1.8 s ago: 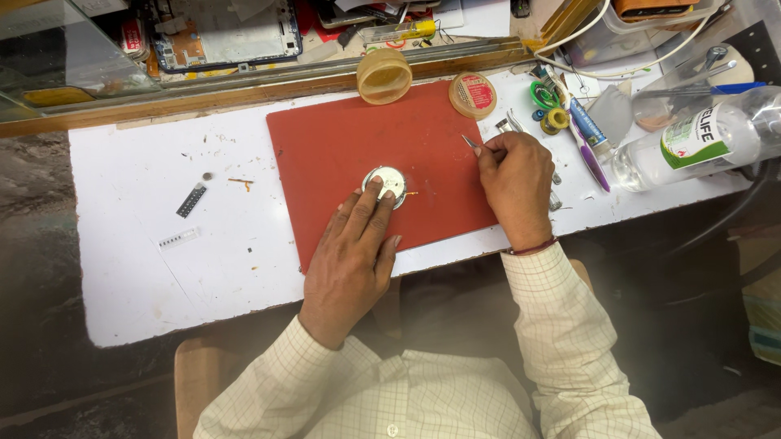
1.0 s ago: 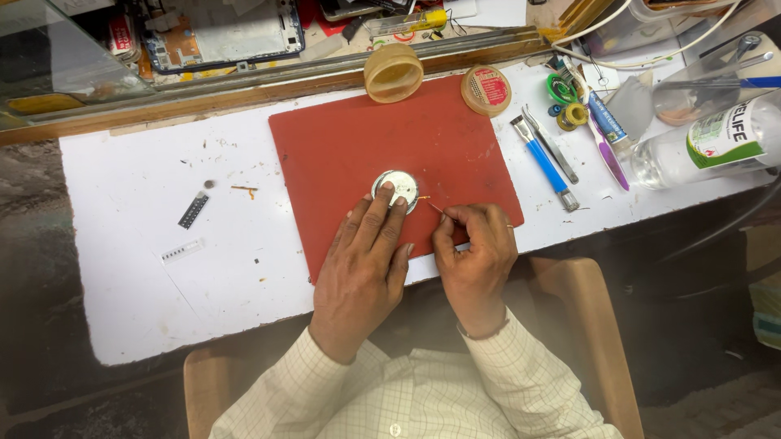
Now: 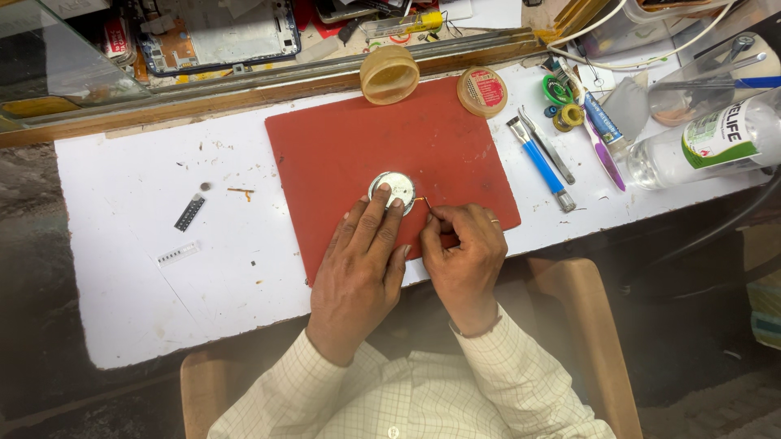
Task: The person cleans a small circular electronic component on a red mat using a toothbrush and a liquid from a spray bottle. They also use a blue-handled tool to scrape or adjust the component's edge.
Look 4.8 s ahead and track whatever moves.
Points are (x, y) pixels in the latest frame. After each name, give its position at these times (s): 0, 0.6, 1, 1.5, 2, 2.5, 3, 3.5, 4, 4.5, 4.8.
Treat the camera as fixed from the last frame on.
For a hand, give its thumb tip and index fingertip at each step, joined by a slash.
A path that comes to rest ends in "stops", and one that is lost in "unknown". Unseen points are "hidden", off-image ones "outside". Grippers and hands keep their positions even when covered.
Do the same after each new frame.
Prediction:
small thin metal blade: (430, 207) (429, 209) (432, 207) (432, 207) (432, 206) (431, 207) (440, 188) (436, 198) stops
right hand: (432, 216)/(434, 213) (434, 217)/(434, 215) (435, 216)/(435, 214) (435, 217)/(435, 214) (435, 217)/(435, 213) (440, 215)/(442, 211) (451, 195)/(447, 179) (448, 197)/(446, 191) stops

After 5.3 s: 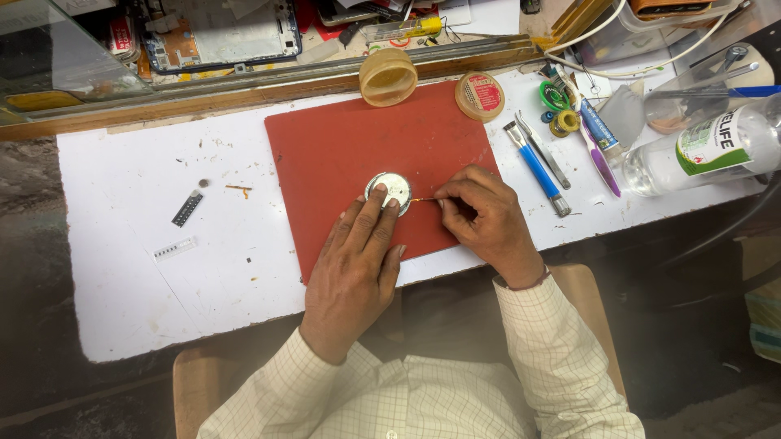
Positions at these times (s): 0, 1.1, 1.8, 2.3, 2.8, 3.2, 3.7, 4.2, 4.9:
right hand: (442, 200)/(441, 195) (443, 199)/(439, 193) (442, 198)/(439, 192) (443, 202)/(440, 193) (447, 204)/(446, 192) (444, 210)/(449, 205) (430, 210)/(437, 212) stops

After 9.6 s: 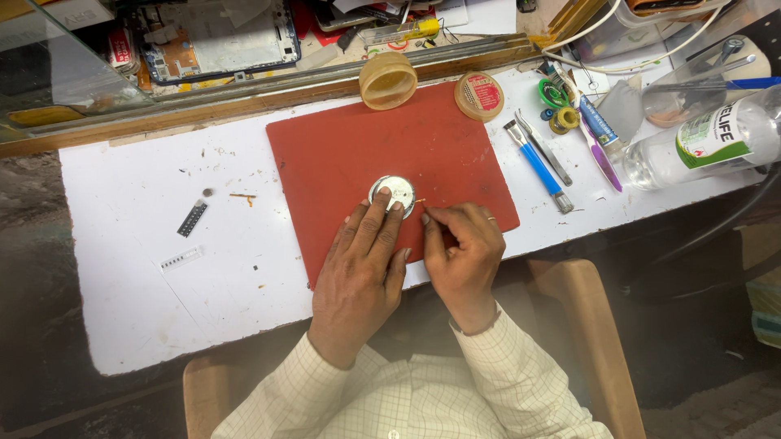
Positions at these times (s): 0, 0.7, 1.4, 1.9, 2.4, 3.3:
right hand: (431, 214)/(430, 209) (431, 213)/(431, 210) (434, 210)/(434, 209) (433, 213)/(433, 208) (431, 211)/(431, 209) (444, 200)/(439, 191)

